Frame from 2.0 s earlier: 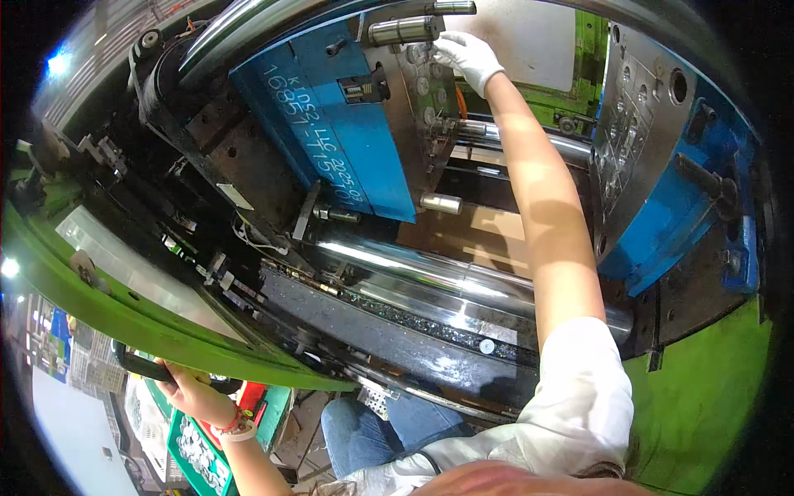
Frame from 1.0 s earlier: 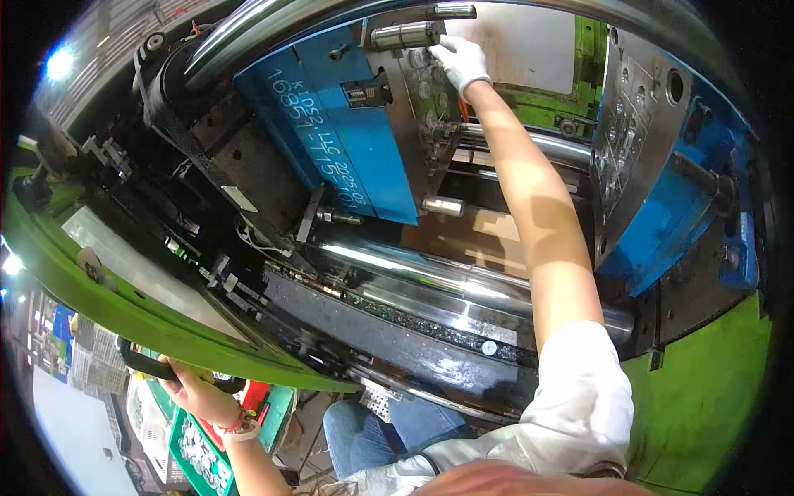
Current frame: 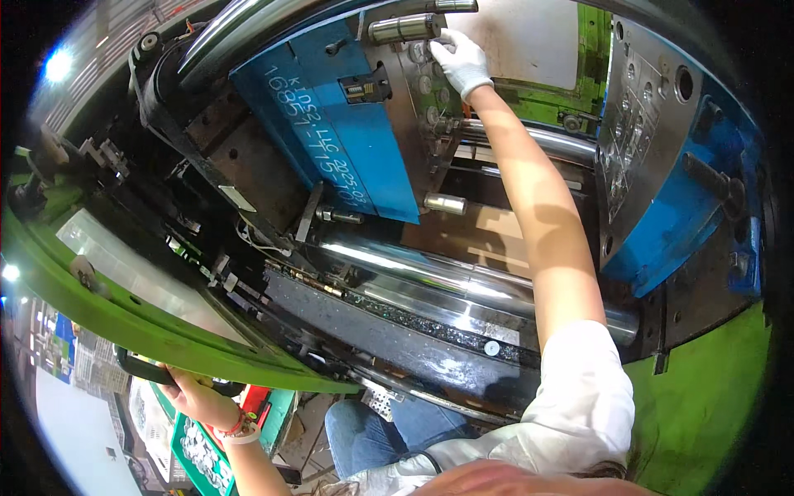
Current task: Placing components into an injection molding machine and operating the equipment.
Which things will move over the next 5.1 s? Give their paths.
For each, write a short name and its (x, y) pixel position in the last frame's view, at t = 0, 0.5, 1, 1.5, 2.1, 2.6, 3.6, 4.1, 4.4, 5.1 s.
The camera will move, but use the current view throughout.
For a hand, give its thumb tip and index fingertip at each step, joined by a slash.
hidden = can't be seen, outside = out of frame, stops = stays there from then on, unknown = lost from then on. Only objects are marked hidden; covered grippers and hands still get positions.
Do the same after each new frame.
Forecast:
grey metal disc with holes: hidden hidden hidden hidden hidden (214, 452) (294, 480) (345, 460) (364, 472) (365, 483)
left hand: (169, 365)/(166, 352) (169, 360)/(166, 350) (170, 363)/(171, 352) (203, 364)/(188, 350) (239, 457)/(222, 449) (219, 451)/(213, 448) (284, 474)/(279, 461) (334, 468)/(325, 461) (354, 478)/(351, 486) (369, 490)/(346, 489)
right hand: (430, 46)/(436, 36) (432, 44)/(441, 34) (443, 59)/(433, 39) (451, 204)/(448, 180) (499, 363)/(496, 337) (491, 361)/(486, 340) (293, 474)/(294, 462) (358, 464)/(351, 438) (375, 486)/(359, 444) outside/(348, 454)

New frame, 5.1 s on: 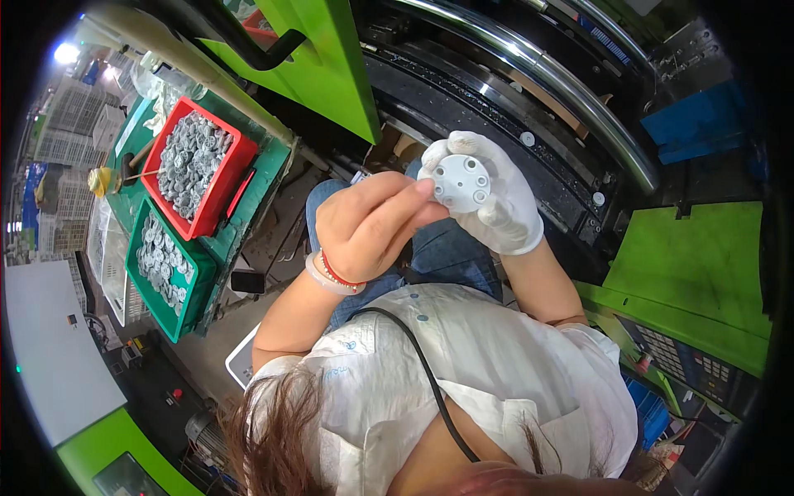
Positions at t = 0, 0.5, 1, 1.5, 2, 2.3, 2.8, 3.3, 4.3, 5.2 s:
grey metal disc with holes: (460, 184) (446, 175) (465, 143) outside outside outside outside outside outside hidden
left hand: (437, 217)/(432, 189) (419, 173)/(429, 180) (438, 136)/(452, 156) (206, 62)/(187, 50) (198, 37)/(174, 31) (185, 50)/(163, 47) (181, 55)/(156, 55) (185, 47)/(159, 49) (222, 27)/(194, 10) (396, 93)/(426, 123)
right hand: (500, 207)/(437, 140) (461, 200)/(429, 144) (473, 166)/(493, 117) outside outside outside outside outside outside (573, 72)/(556, 65)

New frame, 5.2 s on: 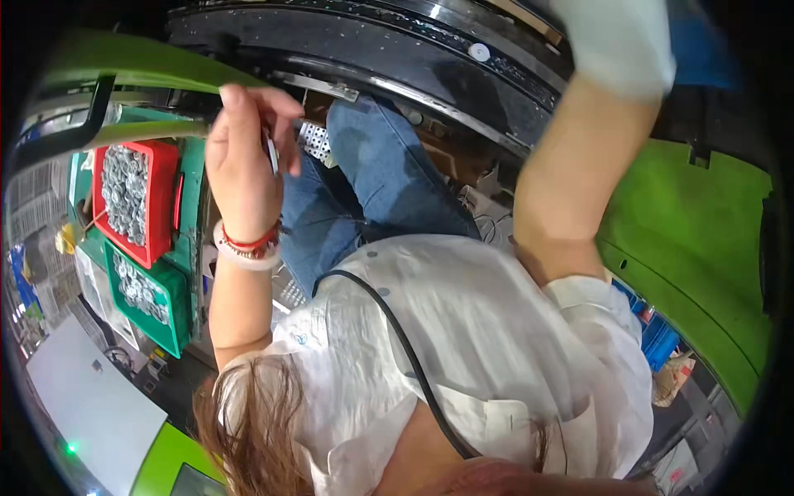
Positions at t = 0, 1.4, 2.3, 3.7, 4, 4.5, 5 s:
grey metal disc with holes: (272, 154) (357, 168) (283, 317) hidden hidden hidden hidden
left hand: (222, 95)/(288, 106) (251, 189)/(252, 188) (254, 326)/(283, 300) (73, 173)/(59, 157) (63, 170)/(59, 154) (63, 187)/(58, 169) (65, 167)/(56, 150)
right hand: outside (375, 178)/(367, 173) (287, 331)/(267, 309) unknown

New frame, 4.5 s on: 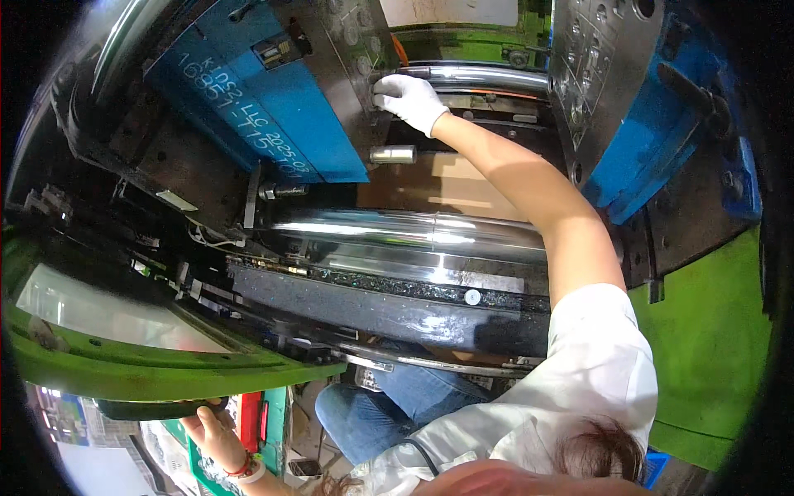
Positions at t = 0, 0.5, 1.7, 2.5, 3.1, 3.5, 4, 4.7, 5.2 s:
grey metal disc with holes: hidden hidden (294, 335) (292, 340) (306, 315) (421, 73) (393, 75) (387, 76) (383, 74)
left hand: (195, 406)/(184, 388) (200, 398)/(185, 380) (283, 350)/(277, 332) (278, 352)/(289, 335) (274, 344)/(301, 322) (162, 462)/(141, 441) (141, 401)/(154, 392) (160, 396)/(131, 399) (162, 393)/(132, 398)
right hand: (375, 100)/(377, 90) (379, 108)/(379, 99) (295, 321)/(288, 314) (312, 345)/(290, 324) (316, 321)/(297, 302) (419, 72)/(415, 67) (394, 72)/(393, 70) (388, 74)/(388, 71) (386, 76)/(386, 69)

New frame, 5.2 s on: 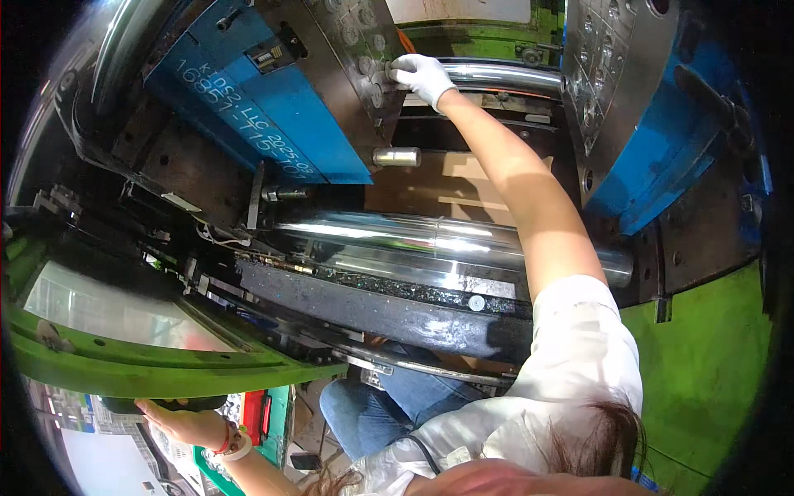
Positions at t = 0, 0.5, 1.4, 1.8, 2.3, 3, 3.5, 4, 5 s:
blue and yellow mallet: hidden hidden hidden hidden hidden (585, 448) (563, 451) (425, 466) (419, 80)
left hand: (165, 391)/(136, 395) (167, 395)/(135, 396) (146, 385)/(149, 375) outside unknown
right hand: (391, 73)/(392, 67) (391, 73)/(391, 67) (427, 71)/(427, 59) (514, 377)/(510, 346) (584, 425)/(587, 414) (569, 448)/(578, 454) (560, 466)/(565, 458) (419, 477)/(410, 468) (392, 67)/(401, 84)

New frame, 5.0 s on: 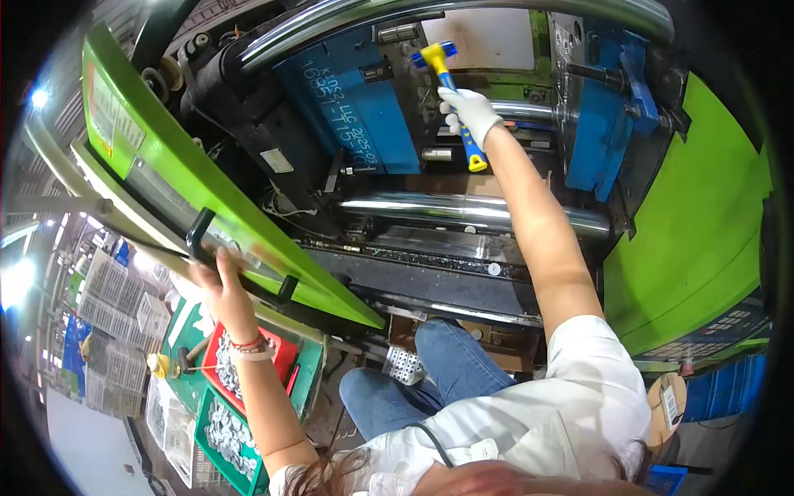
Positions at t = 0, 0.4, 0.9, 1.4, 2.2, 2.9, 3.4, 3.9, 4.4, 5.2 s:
blue and yellow mallet: (453, 99) (457, 84) (433, 88) (450, 85) (447, 110) (435, 123) (456, 132) (470, 127) (491, 107) (449, 111)
left hand: (219, 259)/(201, 258) (235, 260)/(239, 264) (232, 261)/(236, 264) (233, 267)/(235, 269) (236, 265)/(239, 269) (237, 265)/(239, 265) (235, 268)/(236, 267) (232, 267)/(235, 268) (232, 265)/(235, 270) (228, 273)/(231, 275)
right hand: (438, 91)/(442, 101) (446, 76)/(448, 81) (416, 94)/(424, 97) (435, 82)/(437, 86) (434, 113)/(439, 113) (428, 119)/(433, 121) (444, 140)/(448, 144) (455, 121)/(456, 126) (476, 102)/(477, 106) (431, 122)/(440, 123)

